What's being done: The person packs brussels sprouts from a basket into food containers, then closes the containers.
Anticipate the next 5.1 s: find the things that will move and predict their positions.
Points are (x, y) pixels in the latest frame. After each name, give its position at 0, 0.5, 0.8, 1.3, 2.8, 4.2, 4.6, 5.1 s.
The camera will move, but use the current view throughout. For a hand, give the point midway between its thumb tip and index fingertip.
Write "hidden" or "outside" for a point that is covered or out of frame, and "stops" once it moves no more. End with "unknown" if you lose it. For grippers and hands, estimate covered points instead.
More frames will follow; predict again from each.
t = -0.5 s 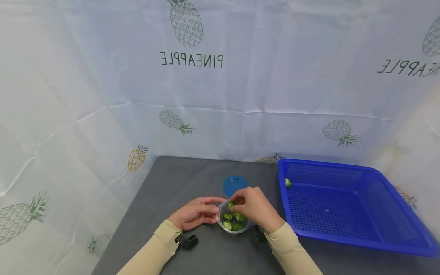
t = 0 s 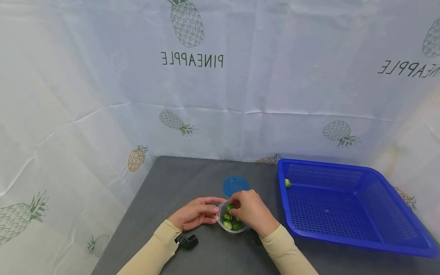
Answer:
pale green brussels sprout: (287, 183) (287, 183) (287, 183) (287, 183) (289, 185) (233, 206) (228, 216) (227, 219)
right hand: (228, 212) (247, 199) (287, 177) (294, 182) (289, 187) (233, 209) (228, 219) (227, 220)

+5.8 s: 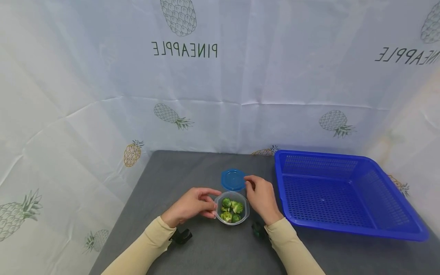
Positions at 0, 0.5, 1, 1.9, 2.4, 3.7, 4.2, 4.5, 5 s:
translucent blue lid: (233, 180) (233, 180) (234, 179) (231, 177) (228, 197) (231, 206) (231, 205) (229, 198) (229, 198)
left hand: (218, 203) (215, 189) (222, 181) (214, 177) (213, 191) (217, 199) (218, 200) (217, 195) (218, 194)
right hand: (245, 182) (251, 182) (246, 181) (247, 178) (246, 196) (245, 200) (243, 201) (242, 195) (242, 195)

